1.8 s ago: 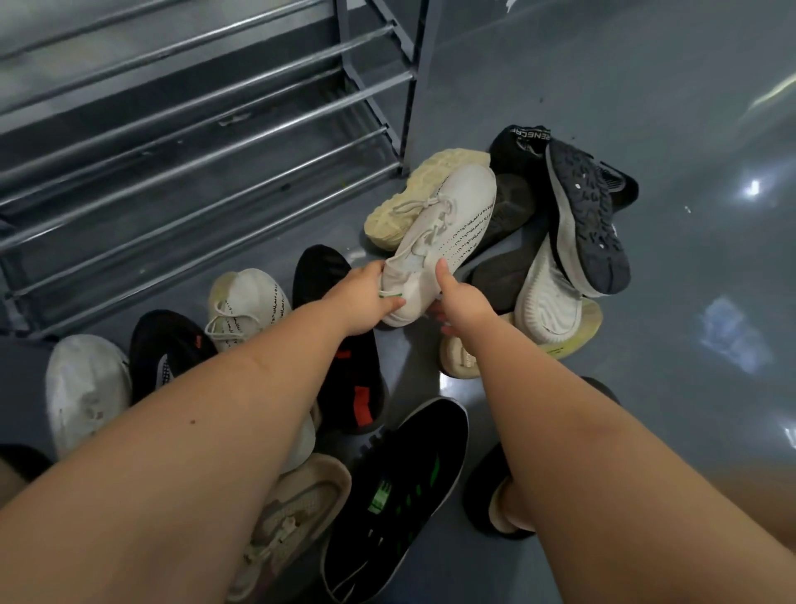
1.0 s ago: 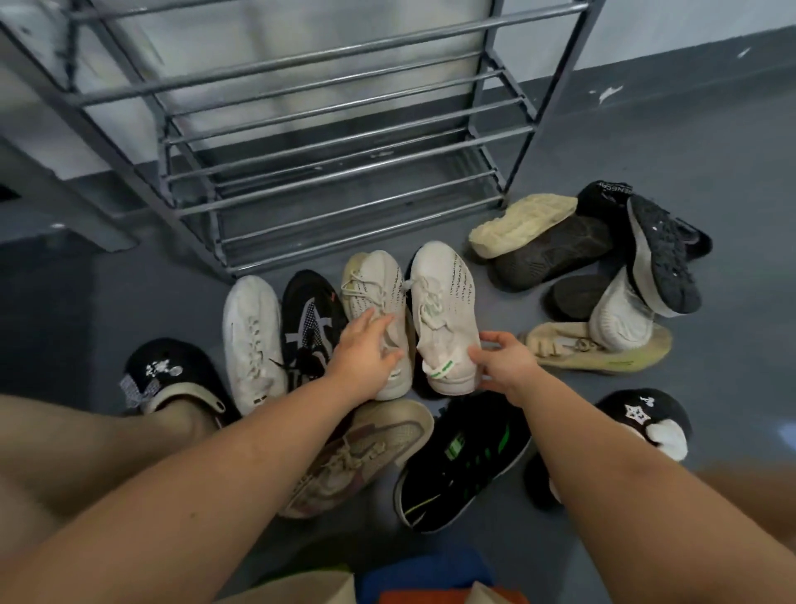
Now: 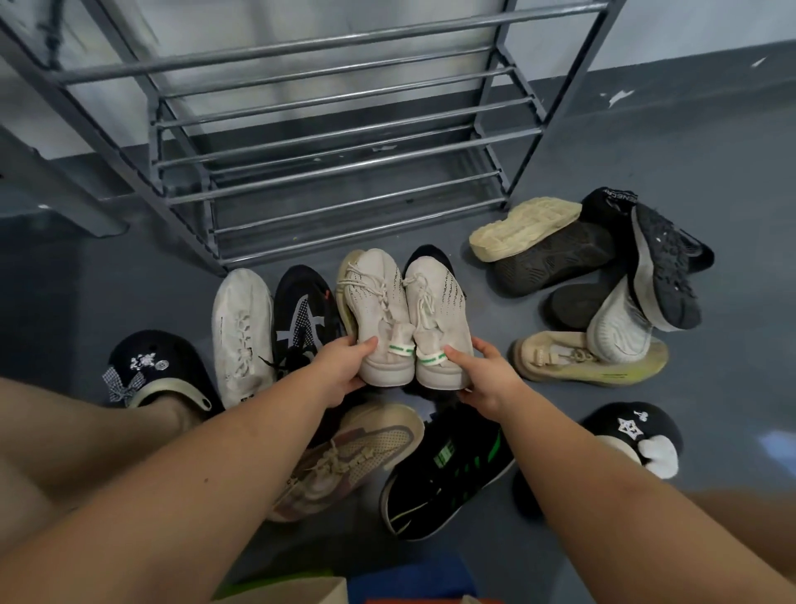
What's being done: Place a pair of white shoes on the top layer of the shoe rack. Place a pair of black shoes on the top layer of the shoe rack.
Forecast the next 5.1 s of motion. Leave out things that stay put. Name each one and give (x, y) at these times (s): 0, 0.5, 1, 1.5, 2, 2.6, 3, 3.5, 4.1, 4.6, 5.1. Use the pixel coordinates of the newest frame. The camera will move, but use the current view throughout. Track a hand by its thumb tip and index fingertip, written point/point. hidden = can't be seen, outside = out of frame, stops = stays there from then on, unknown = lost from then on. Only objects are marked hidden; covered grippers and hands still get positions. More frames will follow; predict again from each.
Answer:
white sneaker with green heel stripe: (438, 321) (440, 271) (481, 176) outside outside outside outside outside outside outside hidden
white sneaker with green heel stripe: (379, 315) (373, 272) (374, 171) outside outside outside outside outside outside hidden hidden
left hand: (378, 340)/(372, 340) (362, 294)/(367, 298) (344, 180)/(352, 191) unknown
right hand: (442, 348)/(462, 339) (446, 295)/(455, 285) (495, 186)/(506, 181) outside unknown

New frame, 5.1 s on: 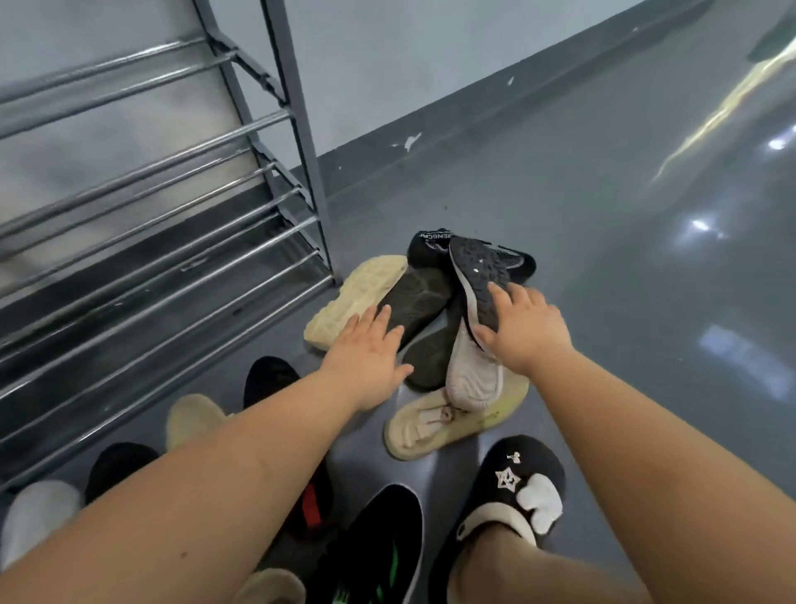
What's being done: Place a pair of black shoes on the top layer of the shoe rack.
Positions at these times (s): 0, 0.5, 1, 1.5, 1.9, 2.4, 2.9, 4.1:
black sneaker with green accents and white sole: (483, 284) (477, 291) (351, 330) (192, 497) (183, 547) (227, 549) (258, 565) (222, 580)
black sneaker with green accents and white sole: (371, 552) (371, 552) (371, 552) (371, 552) (371, 552) (371, 552) (363, 591) (342, 532)
left hand: (412, 357)/(402, 314) (479, 333)/(463, 322) (320, 380)/(302, 330) (122, 543)/(160, 521) (161, 598)/(184, 566) outside/(218, 566) outside/(242, 587) outside/(222, 594)
right hand: (476, 320)/(494, 277) (490, 318)/(495, 337) (353, 328)/(326, 362) (160, 505)/(142, 530) (185, 570)/(195, 567) (242, 573)/(267, 544) outside outside

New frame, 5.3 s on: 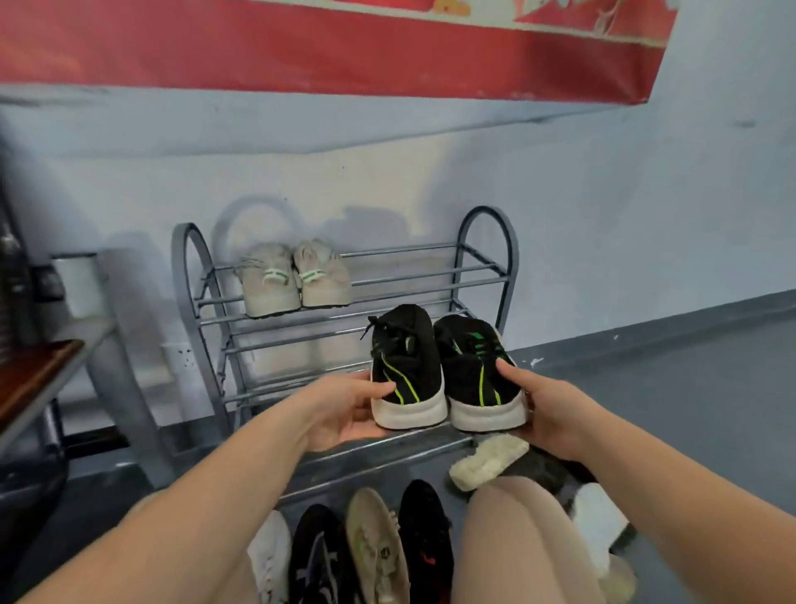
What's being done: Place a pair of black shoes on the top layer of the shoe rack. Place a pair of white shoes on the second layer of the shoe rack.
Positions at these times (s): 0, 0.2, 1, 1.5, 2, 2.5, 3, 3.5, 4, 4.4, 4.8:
black sneaker with green accents and white sole: (407, 365) (418, 336) (414, 258) (409, 267) stops
black sneaker with green accents and white sole: (479, 372) (494, 334) (478, 252) (456, 260) (462, 263) stops
white sneaker with black heel lettering: (597, 523) (597, 523) (597, 523) (597, 523) (597, 523) (597, 523) (597, 523) (597, 523) (597, 523) (586, 526) (553, 507)
left hand: (395, 392)/(404, 388) (412, 343)/(417, 351) (421, 262)/(419, 270) (414, 267)/(415, 275) (415, 265)/(408, 283) (412, 344)/(405, 297) (374, 518)/(365, 472) (398, 523)/(396, 478) (512, 515)/(507, 484) (559, 545)/(545, 526) (525, 504)/(516, 496)
right hand: (488, 365)/(478, 378) (506, 321)/(495, 329) (492, 243)/(482, 258) (474, 240)/(473, 262) (486, 247)/(484, 267) (425, 326)/(430, 285) (399, 489)/(404, 442) (446, 536)/(451, 493) (562, 522)/(579, 502) (573, 536)/(593, 556) (535, 520)/(534, 530)

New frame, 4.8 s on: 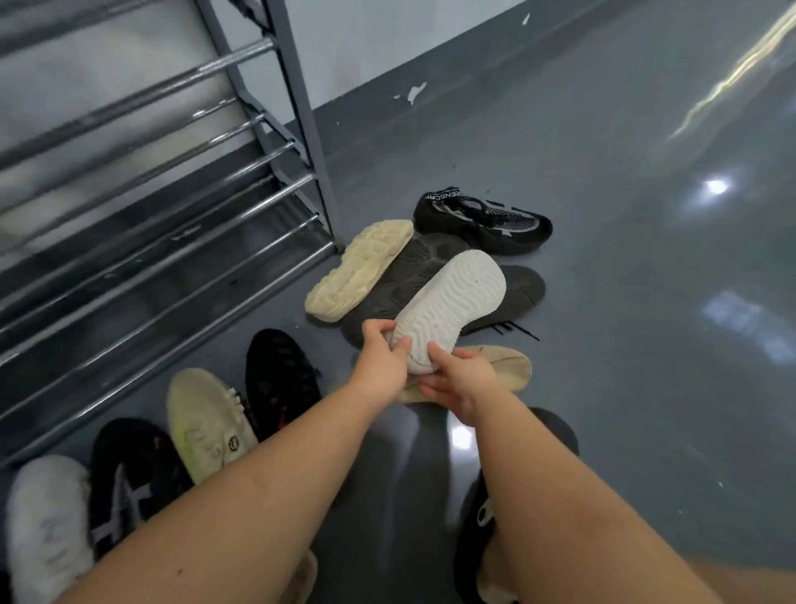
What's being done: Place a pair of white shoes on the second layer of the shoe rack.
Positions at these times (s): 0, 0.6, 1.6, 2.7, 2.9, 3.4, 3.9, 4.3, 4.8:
white sneaker with black heel lettering: (448, 309) (182, 440) (153, 487) (127, 484) (109, 488) (149, 426) outside outside outside
white sneaker with black heel lettering: (48, 526) (48, 526) (48, 526) (40, 552) (36, 547) (32, 480) outside outside outside
left hand: (404, 334)/(392, 323) (135, 528)/(106, 474) (137, 560)/(143, 530) outside outside outside unknown
right hand: (422, 347)/(424, 351) (131, 465)/(147, 479) (148, 548)/(183, 502) (132, 534)/(159, 499) (107, 543)/(129, 515) (128, 510)/(155, 476) outside outside outside

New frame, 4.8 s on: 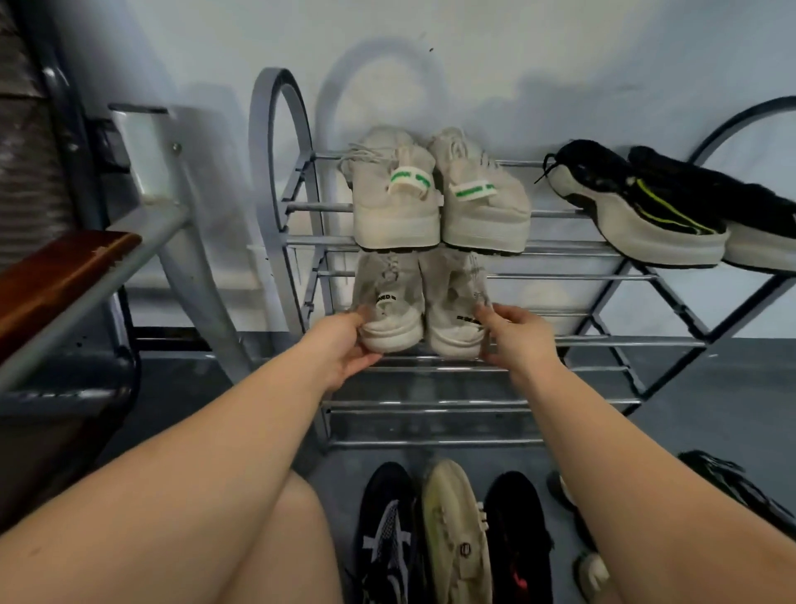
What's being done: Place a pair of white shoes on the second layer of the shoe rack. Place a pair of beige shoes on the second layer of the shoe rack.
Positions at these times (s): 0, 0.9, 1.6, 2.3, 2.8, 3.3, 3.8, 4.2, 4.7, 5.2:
beige sneaker with gray and pink panels: outside outside outside outside outside outside outside outside outside (527, 598)
left hand: (371, 315)/(375, 314) (423, 329)/(381, 286) (496, 524)/(505, 426) outside/(496, 547) outside outside outside (484, 592)/(479, 590) (516, 583)/(502, 577) (505, 555)/(502, 542)
right hand: (475, 307)/(482, 310) (456, 362)/(486, 306) (524, 543)/(537, 451) outside/(585, 588) outside outside outside (538, 589)/(534, 592) (570, 575)/(560, 578) (546, 537)/(550, 540)

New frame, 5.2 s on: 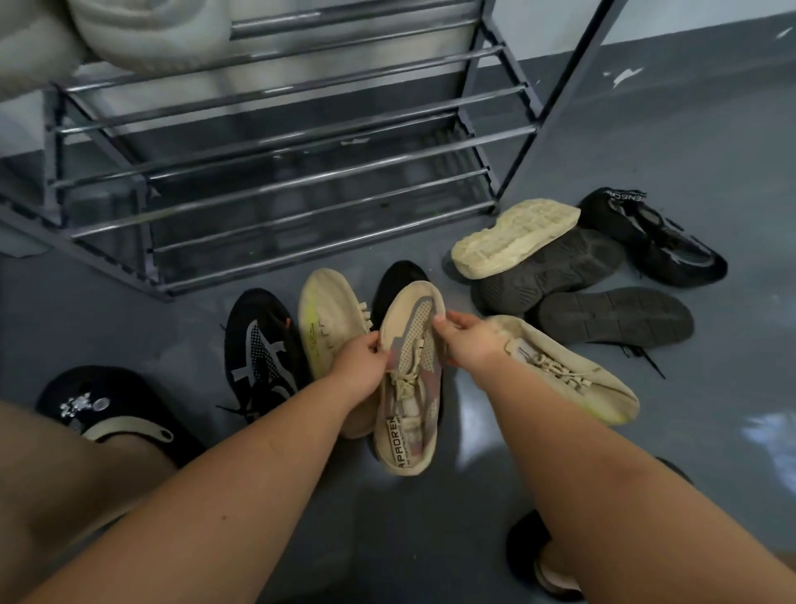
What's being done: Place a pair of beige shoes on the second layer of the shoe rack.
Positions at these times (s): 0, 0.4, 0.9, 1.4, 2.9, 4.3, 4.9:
beige sneaker with gray and pink panels: (409, 377) (414, 380) (414, 380) (414, 380) (414, 380) (409, 374) (383, 302)
beige sneaker with gray and pink panels: (514, 237) (514, 237) (514, 237) (517, 230) (330, 376) (478, 389) (491, 313)
left hand: (386, 346)/(387, 334) (415, 337)/(403, 291) (468, 286)/(474, 237) (488, 269)/(474, 237) (326, 395)/(343, 389) (389, 426)/(391, 387) (351, 368)/(363, 316)
right hand: (429, 316)/(439, 318) (467, 349)/(481, 317) (516, 287)/(534, 240) (495, 261)/(509, 226) (354, 402)/(373, 370) (490, 423)/(482, 396) (514, 356)/(496, 337)

